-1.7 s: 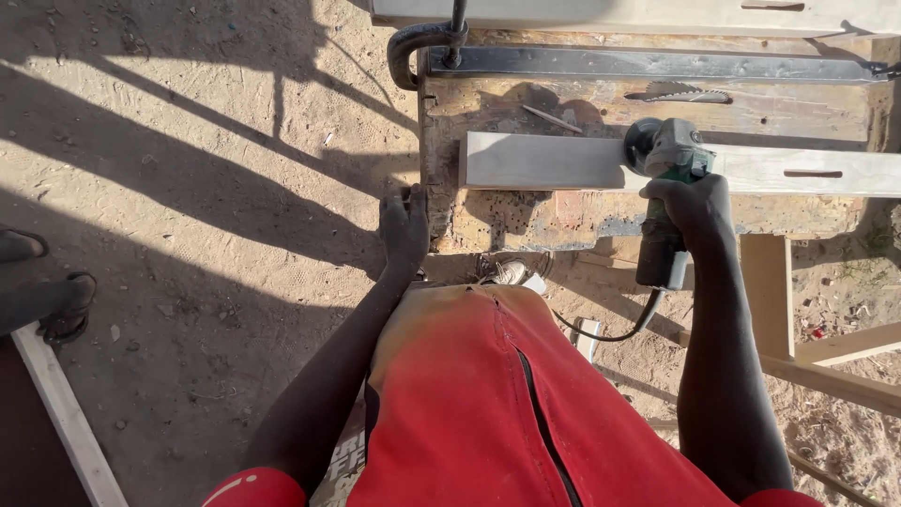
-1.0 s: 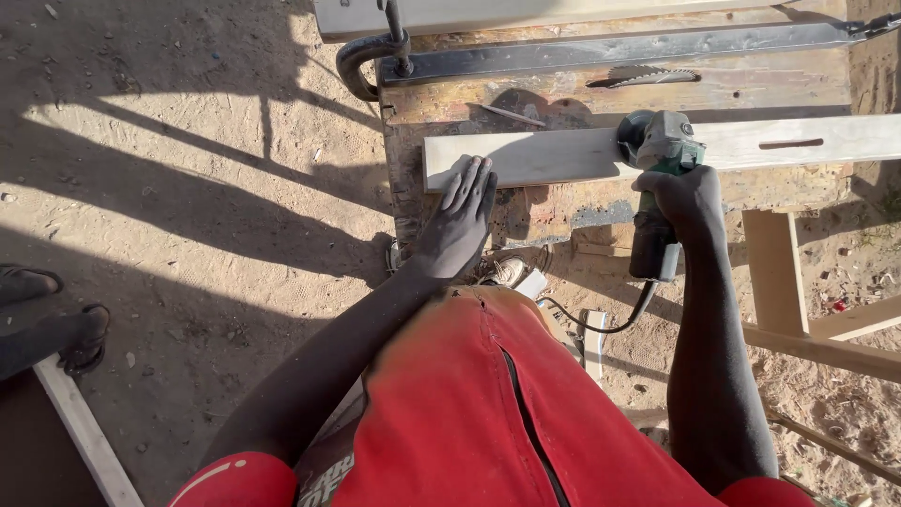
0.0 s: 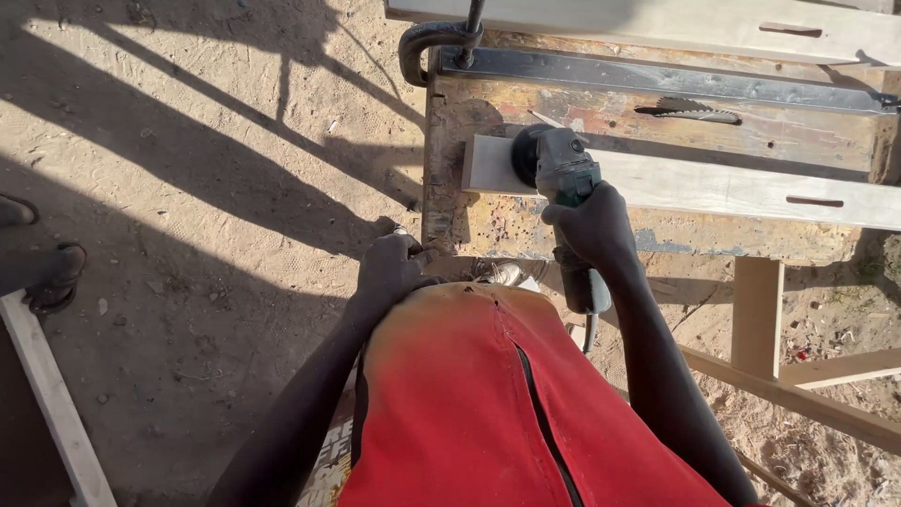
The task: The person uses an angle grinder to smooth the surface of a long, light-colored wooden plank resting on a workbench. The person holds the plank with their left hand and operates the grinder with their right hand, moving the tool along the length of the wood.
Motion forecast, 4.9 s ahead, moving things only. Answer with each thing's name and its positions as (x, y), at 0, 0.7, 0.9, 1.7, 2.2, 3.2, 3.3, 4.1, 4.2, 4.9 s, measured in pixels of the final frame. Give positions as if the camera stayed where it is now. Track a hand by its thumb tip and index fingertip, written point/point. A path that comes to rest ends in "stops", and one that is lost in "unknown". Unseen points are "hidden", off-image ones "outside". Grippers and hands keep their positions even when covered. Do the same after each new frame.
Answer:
green and grey angle grinder: (572, 194) (545, 183) (540, 182) (534, 184) (542, 209) (569, 212) (546, 201) (583, 203) (669, 211) (790, 236)
left hand: (427, 258)/(422, 257) (432, 258)/(425, 260) (430, 258)/(423, 259) (434, 258)/(421, 259) (433, 257)/(422, 257) (428, 256)/(421, 254) (428, 256)/(422, 254) (469, 233)/(464, 221) (501, 216)/(517, 178) (702, 255)/(668, 266)
right hand: (540, 219)/(568, 207) (510, 214)/(546, 198) (510, 207)/(545, 191) (505, 211)/(537, 192) (512, 232)/(546, 219) (535, 234)/(568, 221) (514, 227)/(545, 213) (555, 226)/(579, 218) (635, 225)/(650, 224) (760, 256)/(765, 250)

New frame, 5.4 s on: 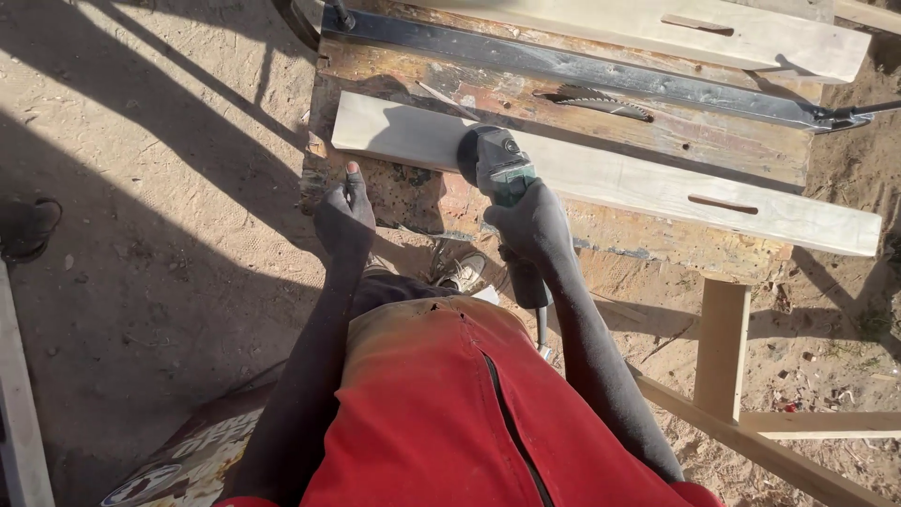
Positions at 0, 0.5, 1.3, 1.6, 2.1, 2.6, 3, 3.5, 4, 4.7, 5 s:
green and grey angle grinder: (510, 192) (456, 178) (445, 186) (466, 199) (341, 161) (529, 178) (711, 243) (741, 232) (888, 265) (760, 244) (751, 268)
left hand: (352, 166)/(362, 204) (259, 160)/(264, 178) (248, 172)/(265, 195) (238, 172)/(253, 200) (259, 203)/(266, 193) (283, 184)/(257, 159) (473, 188)/(440, 130) (557, 230)/(592, 177) (528, 187)/(512, 126) (477, 173)/(483, 122) (338, 157)/(344, 108)
right hand: (479, 227)/(503, 213) (425, 201)/(459, 196) (409, 206)/(449, 204) (434, 213)/(468, 215) (304, 187)/(352, 174) (491, 191)/(515, 194) (685, 243)/(694, 252) (710, 243)/(720, 246) (862, 271)/(865, 268) (731, 259)/(742, 255) (722, 284)/(731, 281)

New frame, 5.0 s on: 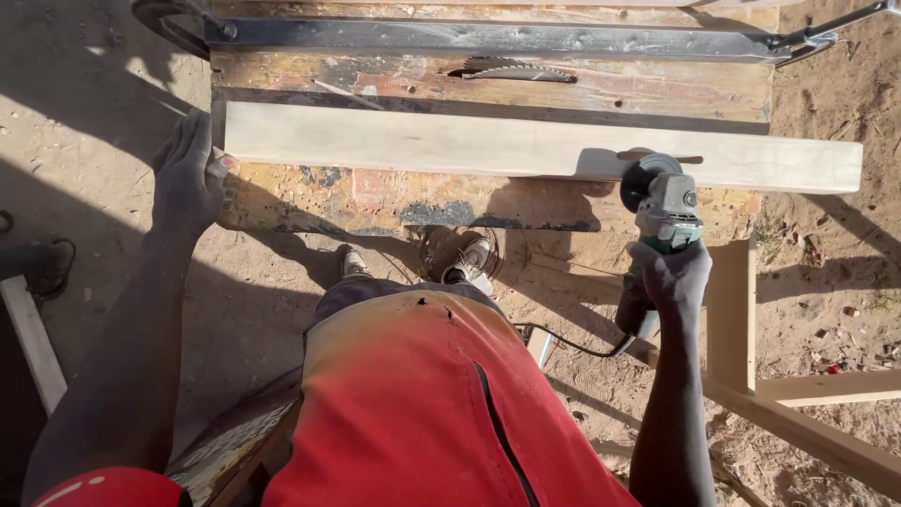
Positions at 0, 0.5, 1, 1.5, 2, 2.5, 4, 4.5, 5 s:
green and grey angle grinder: (664, 230) (406, 211) (248, 199) (357, 222) (239, 189) (303, 220) (176, 175) (373, 182) (227, 194)
left hand: (208, 165)/(203, 114) (78, 277)/(65, 260) (104, 318)/(100, 320) (102, 320)/(109, 325) (117, 332)/(126, 335) (104, 345)/(122, 353) (150, 320)/(173, 333) (161, 337)/(183, 352) (134, 312)/(162, 331)
right hand: (634, 251)/(648, 246) (387, 239)/(415, 224) (243, 229)/(272, 214) (341, 247)/(369, 238) (245, 221)/(267, 204) (291, 250)/(322, 235) (159, 209)/(198, 185) (346, 207)/(374, 202) (223, 228)/(254, 212)

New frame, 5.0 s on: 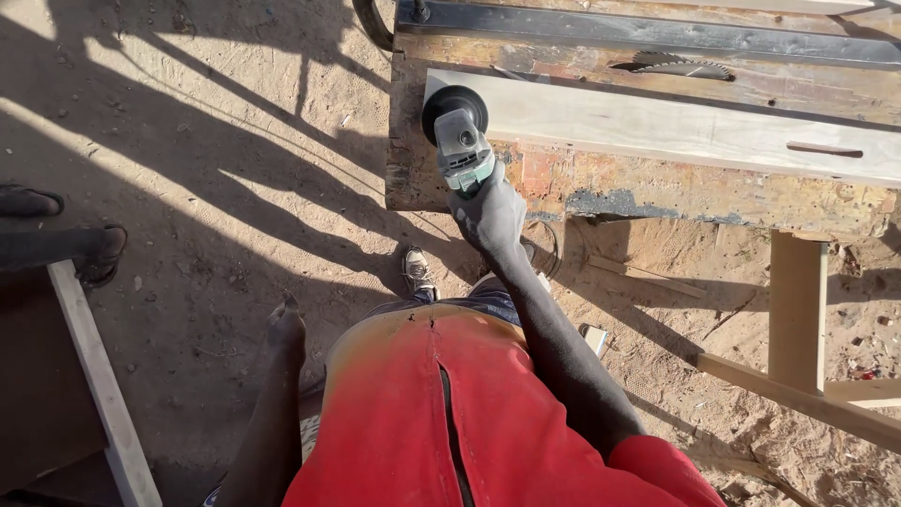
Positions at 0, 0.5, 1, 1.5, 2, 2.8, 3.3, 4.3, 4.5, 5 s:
green and grey angle grinder: (466, 165) (516, 183) (589, 173) (520, 122) (887, 170) (887, 192) (810, 203) outside outside (844, 205)
long pale wooden plank with slot: (679, 131) (679, 131) (679, 131) (679, 131) (689, 129) (690, 137) (722, 136) (688, 135) (693, 143) (709, 170)
left hand: (292, 289)/(307, 311) (277, 339)/(289, 352) (275, 232)/(291, 240) (415, 182)/(375, 175) (505, 128)/(506, 95) (720, 156)/(724, 136) (644, 125)/(630, 90) (525, 148)/(506, 74) (511, 155)/(517, 80) (546, 168)/(537, 139)
right hand: (459, 198)/(486, 184) (509, 211)/(536, 198) (564, 202)/(586, 195) (499, 155)/(519, 135) (846, 184)/(855, 189) (848, 210)/(857, 212) (777, 219)/(792, 221) outside outside (828, 234)/(829, 229)

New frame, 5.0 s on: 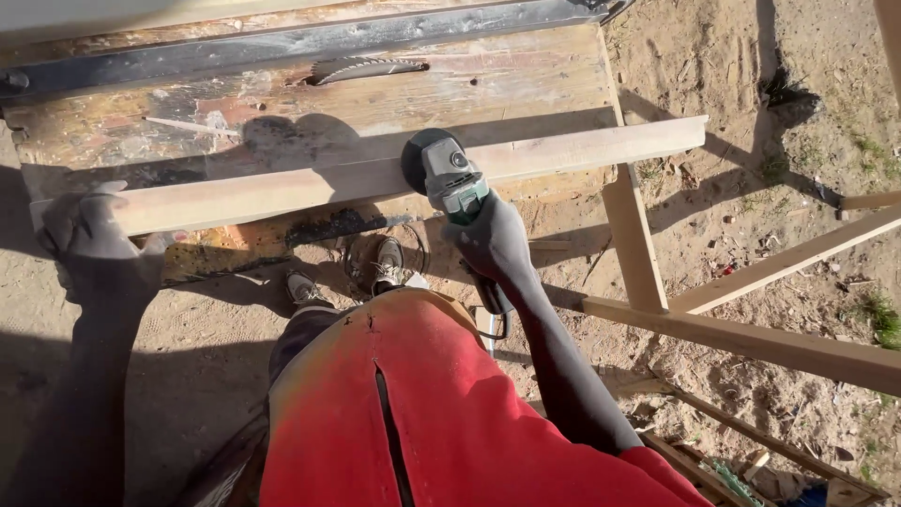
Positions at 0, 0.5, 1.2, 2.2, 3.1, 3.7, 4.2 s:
green and grey angle grinder: (462, 199) (635, 199) (432, 216) (469, 210) (546, 171) (558, 165) (548, 172)
long pale wooden plank with slot: (387, 176) (373, 181) (314, 197) (263, 201) (296, 181) (275, 193) (250, 194)
left hand: (162, 236)/(120, 212) (189, 236)/(155, 189) (202, 246)/(175, 200) (234, 239)/(227, 183) (291, 202)/(291, 168) (291, 216)/(301, 176) (264, 210)/(280, 163)
right hand: (450, 233)/(465, 222) (612, 219)/(620, 210) (424, 246)/(436, 243) (447, 238)/(464, 231) (521, 197)/(537, 197) (536, 196)/(548, 190) (520, 200)/(538, 195)

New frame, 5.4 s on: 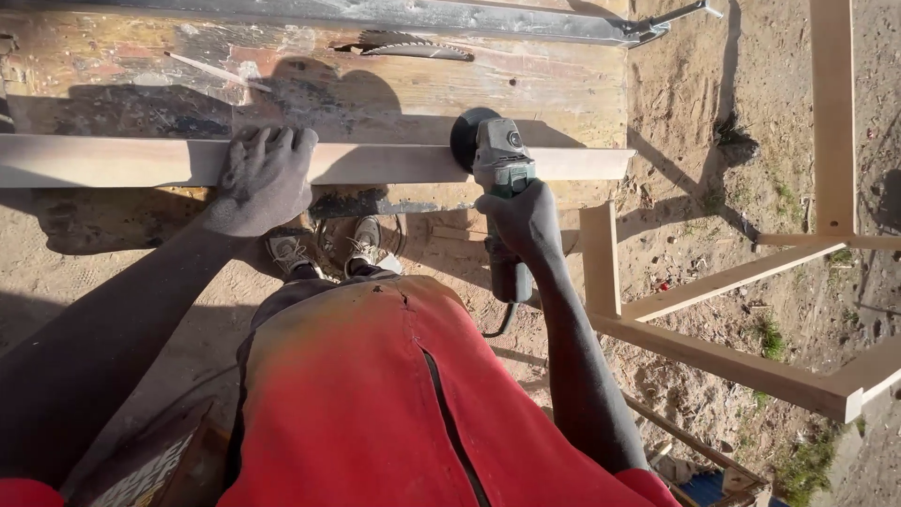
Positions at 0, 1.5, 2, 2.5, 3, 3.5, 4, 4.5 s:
green and grey angle grinder: (504, 183) (602, 188) (514, 169) (553, 197) (620, 197) (571, 173) (658, 194) (661, 186)
long pale wooden plank with slot: (282, 162) (280, 165) (300, 163) (274, 158) (258, 153) (296, 152) (344, 160) (362, 161)
left hand: (308, 184)/(301, 154) (314, 169)/(298, 156) (310, 170)/(297, 152) (307, 181)/(296, 146) (311, 177)/(295, 142) (311, 181)/(298, 135) (354, 191)/(326, 133) (387, 187)/(351, 137)
right hand: (481, 209)/(492, 207) (576, 196)/(586, 203) (493, 195)/(503, 198) (523, 208)/(534, 215) (591, 200)/(601, 209) (546, 193)/(553, 193) (643, 218)/(653, 218) (648, 212)/(660, 214)

